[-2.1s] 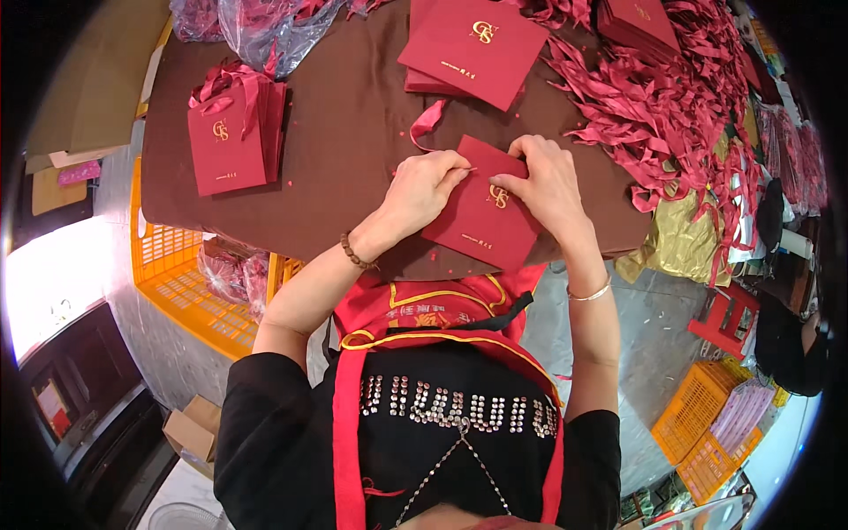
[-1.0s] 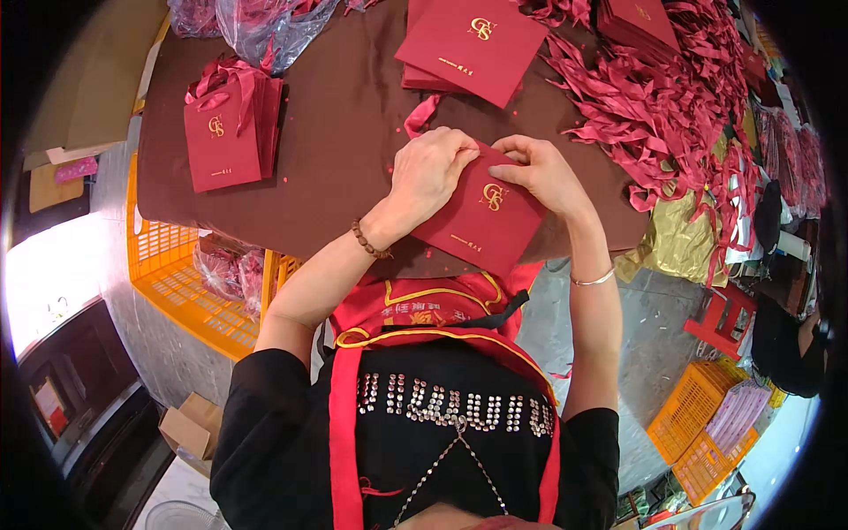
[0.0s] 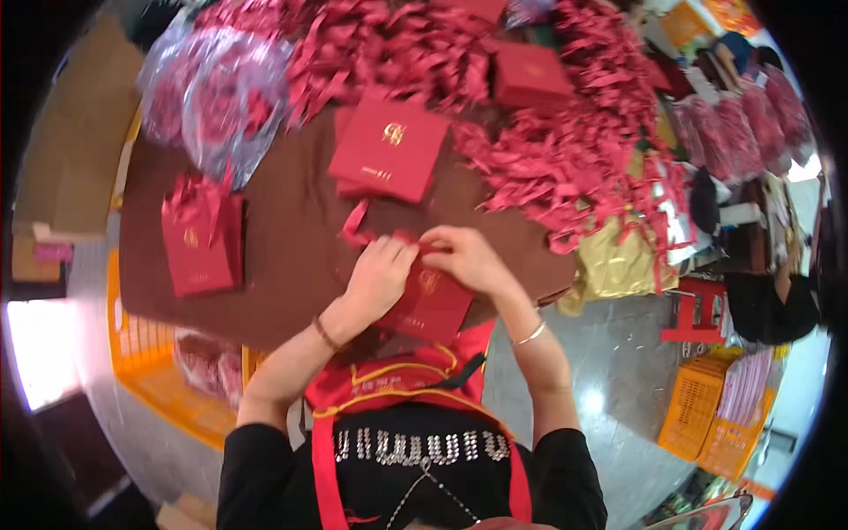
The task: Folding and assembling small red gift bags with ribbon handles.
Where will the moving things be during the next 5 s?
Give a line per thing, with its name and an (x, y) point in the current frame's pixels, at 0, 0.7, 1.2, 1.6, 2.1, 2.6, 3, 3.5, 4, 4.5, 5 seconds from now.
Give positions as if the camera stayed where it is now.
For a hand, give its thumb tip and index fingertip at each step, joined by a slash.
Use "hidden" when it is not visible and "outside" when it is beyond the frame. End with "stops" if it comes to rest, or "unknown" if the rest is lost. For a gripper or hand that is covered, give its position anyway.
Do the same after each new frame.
red paper gift bag with gold logo: (427, 294) (416, 295) (411, 295) (404, 305) (418, 272) (419, 273) (416, 278) (422, 280) (420, 283) stops
red satin ribbon: (354, 225) (364, 276) (359, 280) (364, 279) (382, 228) (357, 229) (351, 226) (392, 236) (383, 240) stops
left hand: (404, 262)/(412, 252) (397, 250)/(402, 246) (391, 261)/(395, 258) (393, 234)/(391, 236) (352, 219)/(373, 205) (330, 259)/(340, 247) (295, 257)/(303, 181) (419, 270)/(428, 263) (431, 260)/(430, 252) (439, 257)/(432, 257) (438, 264)/(436, 262)
right hand: (427, 261)/(424, 243) (408, 267)/(408, 254) (406, 273)/(401, 260) (396, 285)/(389, 273) (425, 236)/(425, 219) (466, 247)/(476, 223) (450, 269)/(462, 238) (452, 266)/(464, 244) (451, 265)/(462, 245) (451, 265)/(461, 246) (453, 268)/(460, 255)

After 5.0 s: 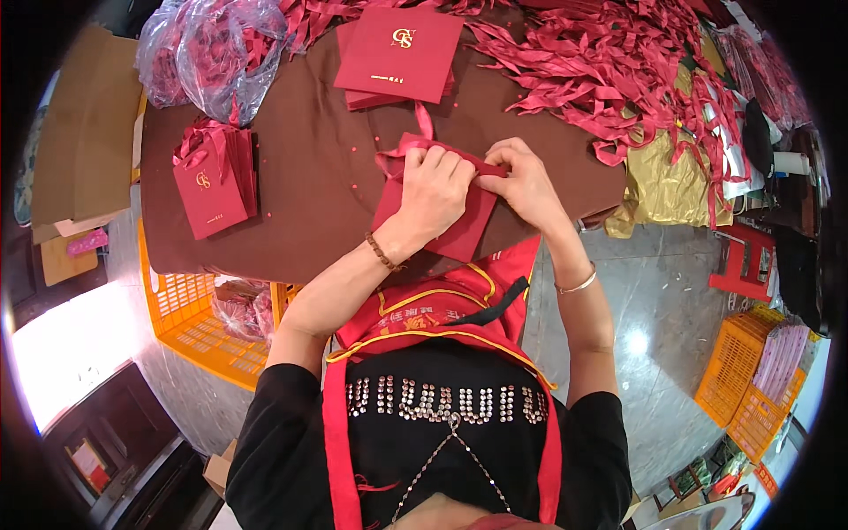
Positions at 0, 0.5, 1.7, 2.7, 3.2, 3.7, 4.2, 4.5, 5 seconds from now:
red paper gift bag with gold logo: (445, 203) (443, 211) (431, 220) (421, 226) (423, 233) (402, 225) (399, 261) (418, 206) (443, 189)
red satin ribbon: (395, 152) (391, 148) (423, 218) (437, 189) (426, 201) (426, 194) (431, 194) (453, 121) (423, 113)
left hand: (466, 177)/(462, 174) (462, 177)/(455, 171) (431, 143)/(428, 155) (395, 99)/(407, 110) (373, 123)/(391, 117) (396, 145)/(383, 93) (392, 157)/(405, 110) (400, 194)/(420, 149) (390, 189)/(387, 167)
right hand: (483, 181)/(491, 166) (477, 184)/(484, 168) (470, 189)/(471, 178) (467, 204)/(471, 191) (468, 206)/(471, 192) (457, 216)/(465, 199) (457, 234)/(457, 220) (457, 193)/(445, 151) (562, 104)/(563, 85)

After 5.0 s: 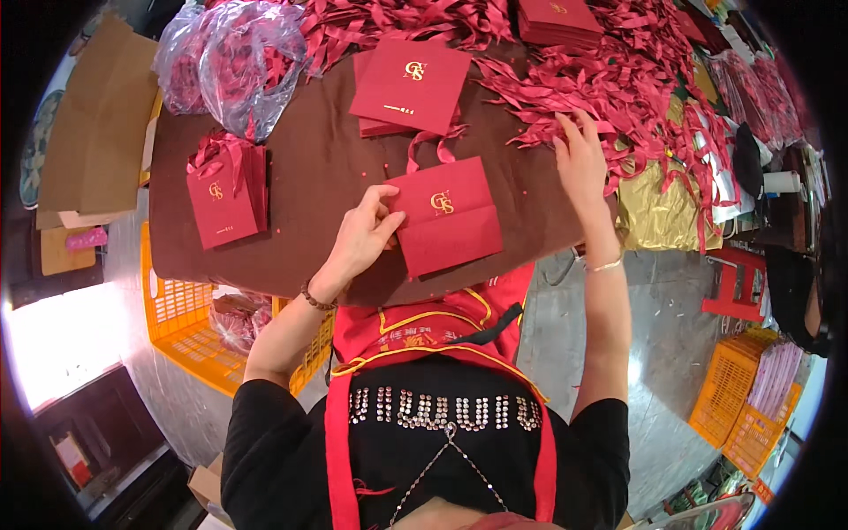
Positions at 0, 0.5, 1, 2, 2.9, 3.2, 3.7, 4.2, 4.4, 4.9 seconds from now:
red paper gift bag with gold logo: (445, 216) (442, 217) (436, 216) (436, 216) (441, 230) (439, 236) (436, 240) (439, 245) (432, 246) (431, 244)
red satin ribbon: (431, 143) (402, 157) stops
red satin ribbon: hidden (468, 172) (422, 258) (379, 245) (380, 289) (387, 285) (393, 292) (398, 295) (385, 292) (388, 295)
left hand: (396, 214)/(394, 193) (404, 203)/(409, 180) (358, 224)/(369, 206) (366, 193)/(380, 178) (401, 218)/(402, 210) (408, 210)/(406, 208) (414, 201)/(408, 202) (421, 199)/(414, 200) (407, 202)/(402, 207) (411, 206)/(403, 208)
right hand: (559, 138)/(561, 120) (501, 177)/(506, 174) (382, 259)/(386, 265) (401, 216)/(407, 199) (447, 188)/(446, 183) (446, 193)/(442, 188) (442, 198)/(433, 195) (442, 205)/(436, 197) stops

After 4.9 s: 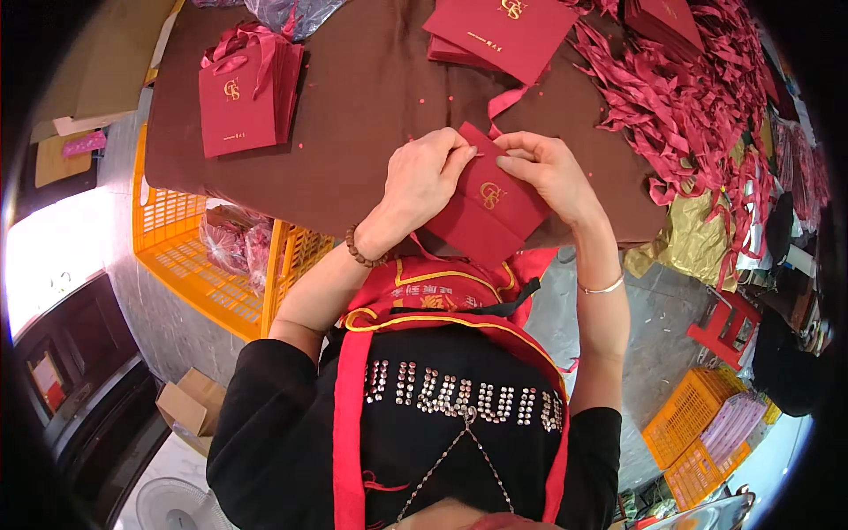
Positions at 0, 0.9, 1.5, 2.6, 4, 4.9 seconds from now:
red satin ribbon: (419, 244) (410, 231) (408, 239) hidden (433, 234) (438, 212)
left hand: (470, 151)/(459, 150) (455, 141)/(460, 137) (469, 150)/(471, 142) (476, 152)/(469, 150) (490, 153)/(495, 143) (478, 162)/(474, 160)
right hand: (501, 160)/(492, 148) (507, 159)/(497, 147) (505, 159)/(495, 147) (499, 161)/(489, 148) (508, 171)/(503, 157) (488, 179)/(488, 171)

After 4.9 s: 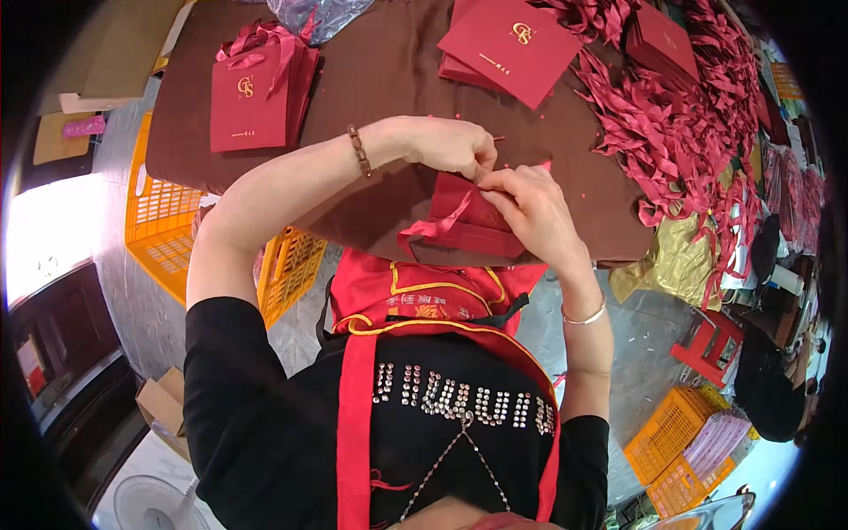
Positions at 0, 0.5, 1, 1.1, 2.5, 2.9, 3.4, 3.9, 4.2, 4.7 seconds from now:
red paper gift bag with gold logo: (477, 216) (476, 201) (481, 197) (481, 197) (476, 224) (475, 225) (479, 220) (468, 198) (467, 195) (457, 198)
red satin ribbon: (437, 225) (487, 189) (482, 201) (482, 201) (416, 183) (423, 179) (425, 178) (429, 176) (431, 175) (439, 181)
left hand: (479, 180)/(474, 178) (463, 84)/(461, 78) (462, 278)/(471, 270) (465, 281)/(473, 273) (493, 197)/(498, 189) (502, 198)/(502, 193) (504, 198)/(504, 195) (499, 190)/(502, 183) (505, 190)/(507, 183) (506, 205)/(509, 200)
right hand: (489, 196)/(488, 189) (517, 171)/(513, 150) (555, 182)/(550, 169) (539, 189)/(539, 172) (513, 212)/(515, 193) (515, 212)/(516, 192) (516, 211)/(519, 189) (527, 197)/(523, 174) (528, 195)/(524, 175) (525, 202)/(531, 200)

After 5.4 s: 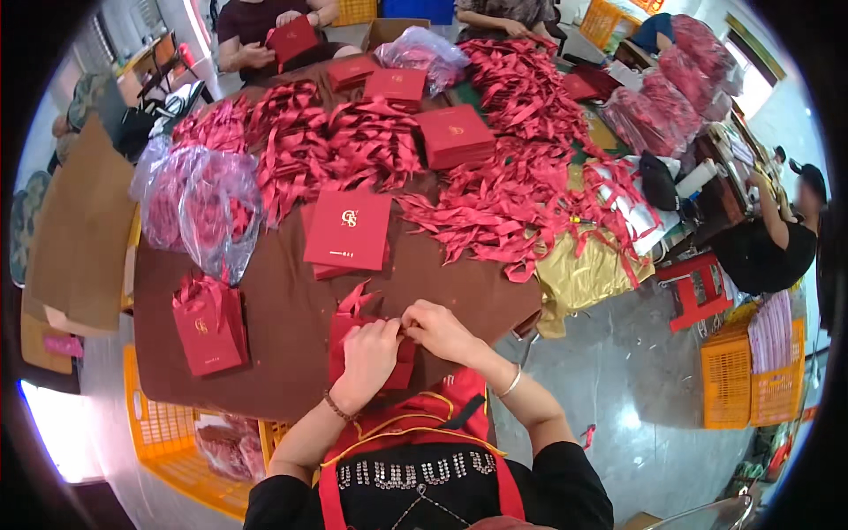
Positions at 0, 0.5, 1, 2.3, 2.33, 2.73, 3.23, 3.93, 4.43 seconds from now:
red paper gift bag with gold logo: (372, 354) (381, 342) (381, 350) (387, 349) (389, 350) (387, 379) (384, 365) (383, 326) (206, 303)
red satin ribbon: (355, 301) (355, 301) (355, 301) (364, 312) (361, 311) (328, 349) (340, 331) (368, 275) hidden
red satin ribbon: hidden hidden hidden (389, 356) (393, 354) (385, 318) (390, 343) (413, 300) (238, 260)
left hand: (398, 334)/(396, 316) (398, 323)/(393, 317) (404, 326)/(394, 316) (377, 277)/(379, 284) (377, 275)/(378, 281) (347, 250)/(352, 258) (368, 307)/(378, 288) (321, 298)/(325, 276) (199, 333)/(181, 311)
right hand: (408, 329)/(410, 324) (410, 326)/(410, 318) (415, 324)/(409, 315) (413, 332)/(412, 326) (415, 330)/(414, 324) (417, 355)/(416, 349) (417, 344)/(417, 338) (430, 322)/(437, 292) (424, 312)/(424, 286)

